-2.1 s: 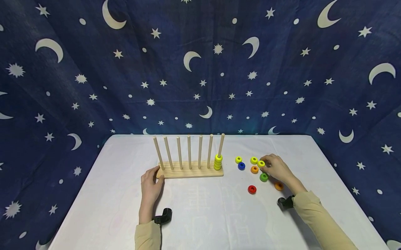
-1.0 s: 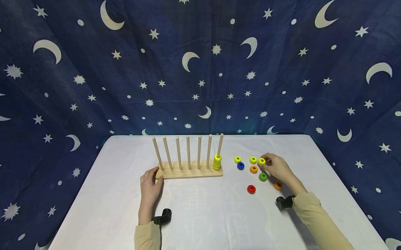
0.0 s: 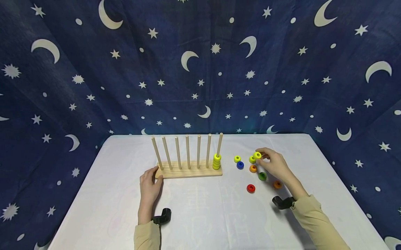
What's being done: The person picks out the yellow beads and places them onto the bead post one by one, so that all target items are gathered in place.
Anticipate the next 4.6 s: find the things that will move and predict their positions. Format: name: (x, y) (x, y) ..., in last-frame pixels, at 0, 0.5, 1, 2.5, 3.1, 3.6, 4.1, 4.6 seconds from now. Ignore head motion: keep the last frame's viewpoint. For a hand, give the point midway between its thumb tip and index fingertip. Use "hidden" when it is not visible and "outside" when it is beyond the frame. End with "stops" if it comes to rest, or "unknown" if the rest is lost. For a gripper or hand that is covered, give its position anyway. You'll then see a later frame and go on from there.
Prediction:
yellow bead: (258, 156) (254, 153) (252, 149) (238, 139) (232, 135) (227, 132) (225, 131) (223, 131)
right hand: (259, 156) (256, 154) (253, 150) (239, 140) (232, 135) (227, 133) (225, 132) (223, 132)

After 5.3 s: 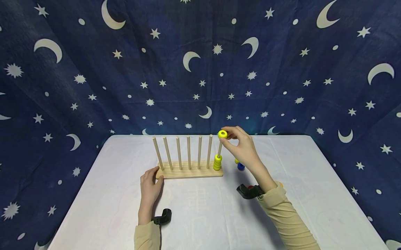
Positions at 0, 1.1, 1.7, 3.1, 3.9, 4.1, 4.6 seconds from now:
yellow bead: (222, 134) (222, 137) (219, 155) stops
right hand: (222, 135) (223, 138) (225, 139) (242, 151) (248, 154) (250, 155) (252, 157)

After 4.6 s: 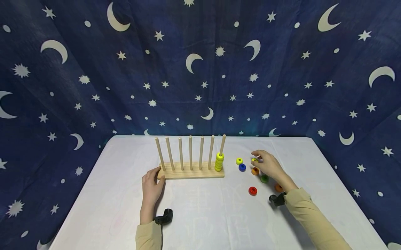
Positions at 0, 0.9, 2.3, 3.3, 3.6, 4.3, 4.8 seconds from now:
yellow bead: (254, 160) (255, 161) (255, 160) (257, 158) (255, 156) (251, 150) (248, 147)
right hand: (254, 158) (255, 161) (256, 161) (258, 157) (256, 155) (251, 149) (249, 147)

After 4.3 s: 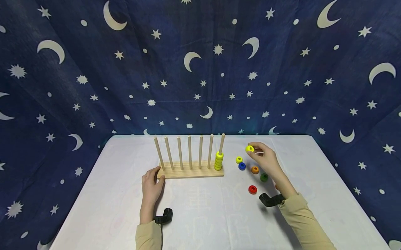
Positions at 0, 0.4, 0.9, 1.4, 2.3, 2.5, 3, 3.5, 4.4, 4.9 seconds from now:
yellow bead: (250, 149) (248, 146) (244, 143) (239, 142) (233, 137) (232, 135) (228, 133) (227, 133) (224, 134) (224, 135)
right hand: (251, 148) (248, 146) (244, 143) (239, 141) (232, 137) (231, 136) (228, 133) (226, 132) (223, 133) (223, 134)

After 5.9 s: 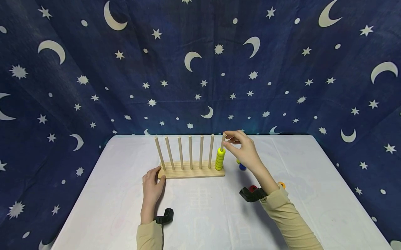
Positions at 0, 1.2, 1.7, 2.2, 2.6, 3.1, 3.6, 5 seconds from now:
right hand: (225, 138) (236, 148) (239, 151) (241, 154) (240, 155) (240, 157) stops

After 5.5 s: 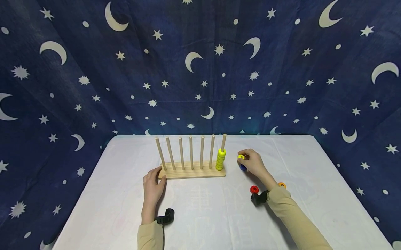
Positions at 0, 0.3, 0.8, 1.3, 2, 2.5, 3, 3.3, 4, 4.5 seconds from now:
yellow bead: (241, 157) (242, 156) (242, 156) (242, 154) (240, 149) (239, 147) (237, 144) (236, 143) (233, 139) (231, 135)
right hand: (240, 157) (241, 156) (242, 155) (242, 153) (240, 148) (238, 145) (236, 143) (235, 142) (232, 138) (229, 134)

